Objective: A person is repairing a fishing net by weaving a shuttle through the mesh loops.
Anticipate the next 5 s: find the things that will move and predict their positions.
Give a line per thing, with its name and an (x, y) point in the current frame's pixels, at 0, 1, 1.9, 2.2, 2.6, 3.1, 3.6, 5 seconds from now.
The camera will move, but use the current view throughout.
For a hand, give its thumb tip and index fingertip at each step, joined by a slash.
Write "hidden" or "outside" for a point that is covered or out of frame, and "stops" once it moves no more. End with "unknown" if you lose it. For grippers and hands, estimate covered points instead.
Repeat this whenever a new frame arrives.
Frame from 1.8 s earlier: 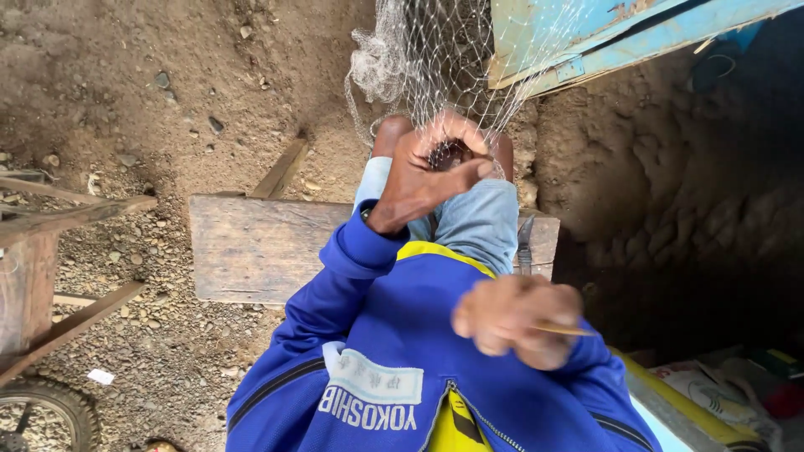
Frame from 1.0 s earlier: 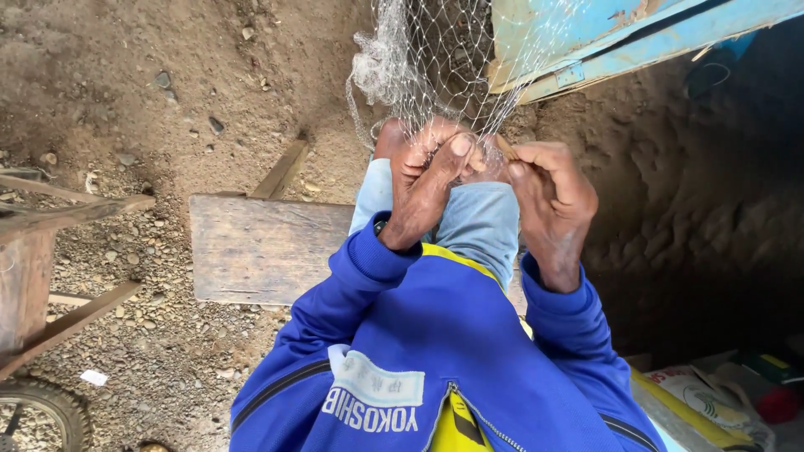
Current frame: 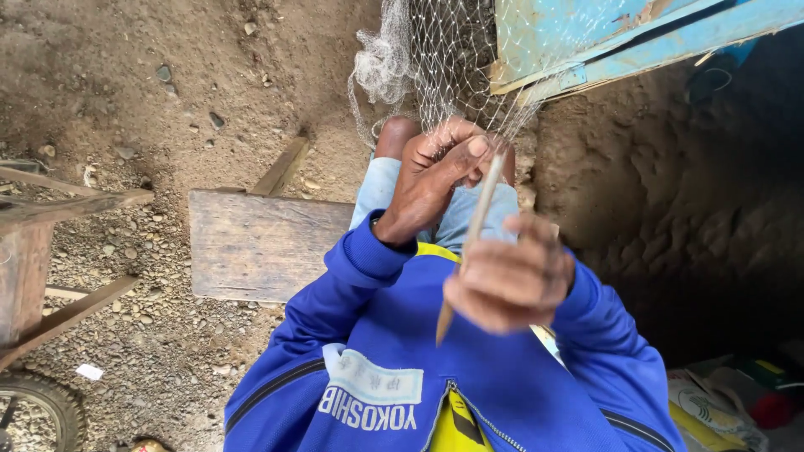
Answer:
white fishing net: (450, 73) (449, 69) (447, 49) (444, 44) (445, 40) (442, 49) (440, 54) (418, 52)
wooden netting shuttle: (471, 245) (742, 244) (598, 208) (590, 212) (573, 217) (575, 208) (573, 208) (577, 123)
left hand: (482, 145)/(488, 151) (496, 146)/(496, 142) (445, 113)/(458, 98) (435, 113)/(452, 99) (437, 116)/(452, 102) (439, 119)/(450, 108) (432, 126)/(440, 119) (394, 128)/(398, 136)
right hand: (451, 274)/(457, 292) outside/(787, 246) (625, 195)/(613, 189) (614, 199)/(604, 195) (599, 198)/(588, 194) (599, 191)/(588, 187) (597, 191)/(585, 188) (568, 115)/(569, 118)

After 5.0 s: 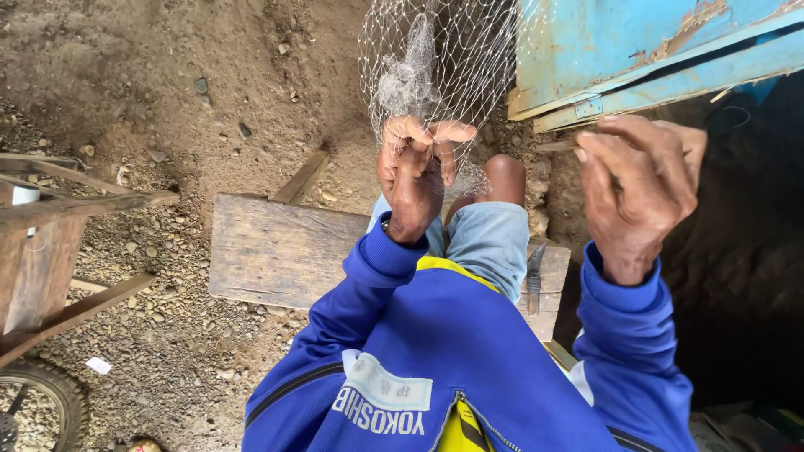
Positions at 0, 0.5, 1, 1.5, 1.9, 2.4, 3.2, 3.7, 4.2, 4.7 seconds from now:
white fishing net: (446, 73) (447, 75) (456, 76) (438, 78) (453, 81) (459, 92) (459, 103) stops
wooden netting shuttle: (590, 143) (558, 110) (548, 62) (471, 160) (452, 291) (528, 285) (484, 284) (457, 267) (463, 250) (463, 250)
left hand: (419, 140)/(422, 147) (427, 143)/(431, 149) (430, 129)/(439, 133) (424, 128)/(443, 143) (462, 159)/(455, 132) (473, 165)/(474, 148) (477, 175)/(488, 165) (480, 178)/(489, 168) (482, 182)/(491, 177) (487, 179)/(488, 172)
right hand: (583, 136)/(583, 138) (560, 92)/(547, 104) (539, 93)/(515, 106) (456, 217)/(462, 228) (436, 319)/(426, 316) (511, 290)/(509, 280) (465, 288)/(460, 280) (435, 267)/(431, 260) (448, 248)/(445, 244) (444, 249)/(444, 243)

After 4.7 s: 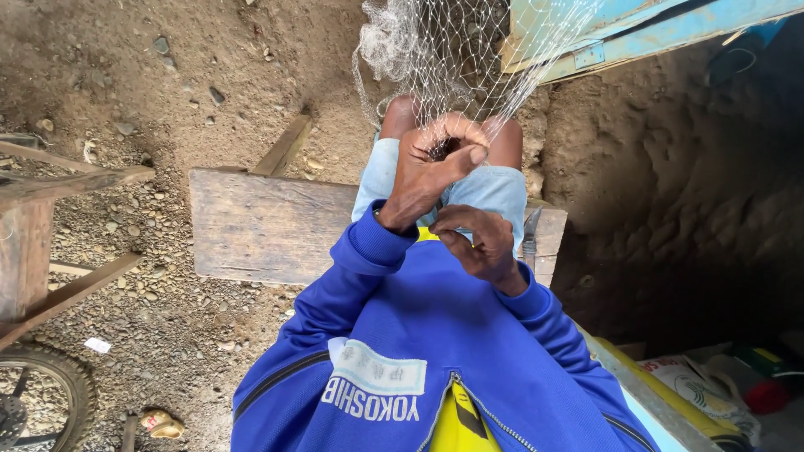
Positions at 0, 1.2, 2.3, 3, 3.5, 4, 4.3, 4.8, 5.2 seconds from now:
white fishing net: (452, 69) (450, 61) (442, 54) (441, 62) (444, 62) (441, 60) (442, 61) (452, 59) (459, 66)
wooden netting shuttle: (459, 230) (555, 143) (500, 250) (699, 151) (618, 97) (614, 85) (558, 108) (486, 264) (471, 279)
left hand: (484, 153)/(484, 145) (482, 131)/(481, 129) (483, 125)/(483, 125) (483, 140)/(478, 142) (484, 138)/(483, 138) (483, 133)/(482, 133) (480, 127)/(485, 137) (495, 126)/(496, 134) (503, 145)/(502, 148)
right hand: (438, 229)/(437, 224) (541, 138)/(534, 132) (501, 298)/(495, 305) (758, 210)/(789, 184) (530, 128)/(528, 127) (521, 127)/(514, 121) (508, 180)/(498, 170) (458, 314)/(457, 319) (453, 292)/(443, 282)

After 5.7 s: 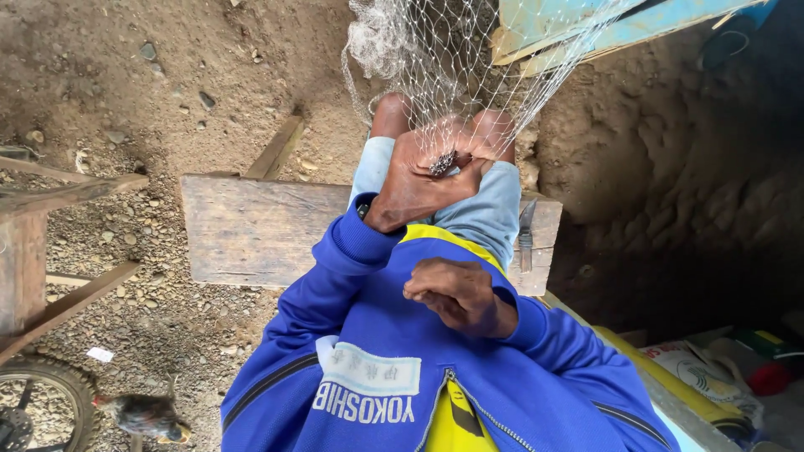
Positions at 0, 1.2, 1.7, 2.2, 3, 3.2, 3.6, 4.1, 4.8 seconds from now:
white fishing net: (448, 69) (440, 67) (443, 75) (442, 76) (429, 56) (429, 53) (431, 54) (431, 56) (437, 51)
wooden netting shuttle: (440, 289) (515, 244) (480, 242) (480, 243) (486, 256) (611, 112) (533, 107) (501, 100) (469, 270)
left hand: (492, 162)/(490, 168) (476, 153)/(485, 140) (476, 169)/(480, 155) (473, 167)/(477, 155) (475, 146)/(470, 142) (466, 141)/(465, 149) (481, 142)/(476, 143) (483, 134)/(479, 135) (488, 141)/(484, 142)
right hand: (416, 296)/(406, 290) (506, 238)/(509, 204) (468, 234)/(460, 209) (464, 235)/(457, 209) (476, 247)/(457, 226) (568, 139)/(577, 132) (501, 117)/(499, 111) (477, 140)/(474, 132) (482, 251)/(467, 246)

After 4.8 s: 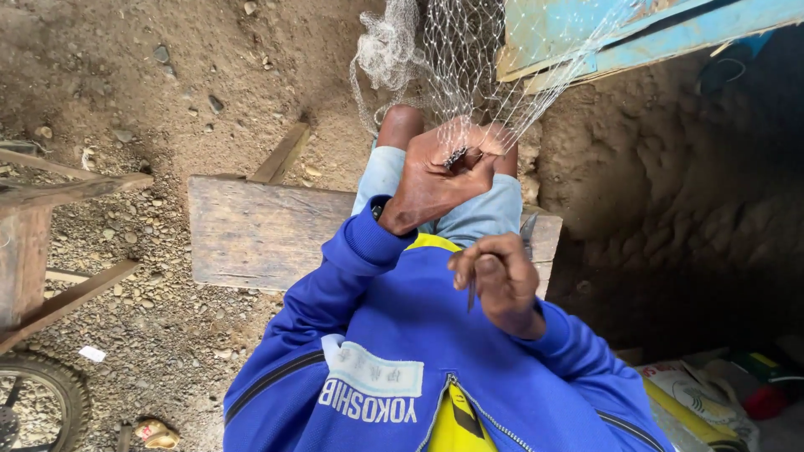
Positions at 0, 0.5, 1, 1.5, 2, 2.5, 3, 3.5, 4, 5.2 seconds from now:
white fishing net: (452, 69) (458, 72) (457, 65) (453, 70) (459, 74) (451, 64) (445, 61) (442, 74) (436, 80) (438, 70)
wooden netting shuttle: (474, 279) (491, 265) (550, 205) (514, 175) (522, 171) (519, 160) (499, 137) (530, 137) (686, 100) (491, 154)
left hand: (497, 156)/(494, 156) (496, 151)/(498, 136) (484, 127)/(486, 108) (476, 136)/(487, 125) (501, 164)/(503, 145) (486, 133)/(489, 115) (448, 100)/(459, 98) (480, 153)/(483, 150) (465, 154)/(471, 155) (465, 136)/(475, 130)
right hand: (488, 261)/(473, 256) (512, 230)/(494, 227) (551, 187)/(552, 171) (498, 168)/(502, 163) (506, 163)/(515, 146) (520, 148)/(520, 143) (499, 137)/(506, 137) (553, 126)/(559, 129) outside/(785, 52) (496, 158)/(497, 148)

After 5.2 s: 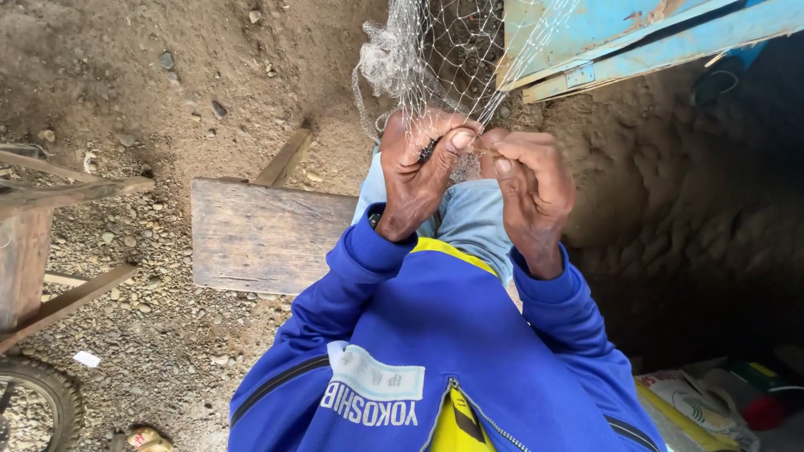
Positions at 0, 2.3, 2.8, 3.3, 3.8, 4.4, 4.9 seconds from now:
wooden netting shuttle: (496, 153) hidden (586, 247) (426, 256) (509, 155) (514, 140) (584, 275)
left hand: (472, 134)/(482, 129) (473, 138)/(474, 138) (466, 138)/(468, 137) (494, 168)/(488, 161) (473, 135)/(481, 139) (494, 144)/(494, 135) (495, 148)/(500, 132)

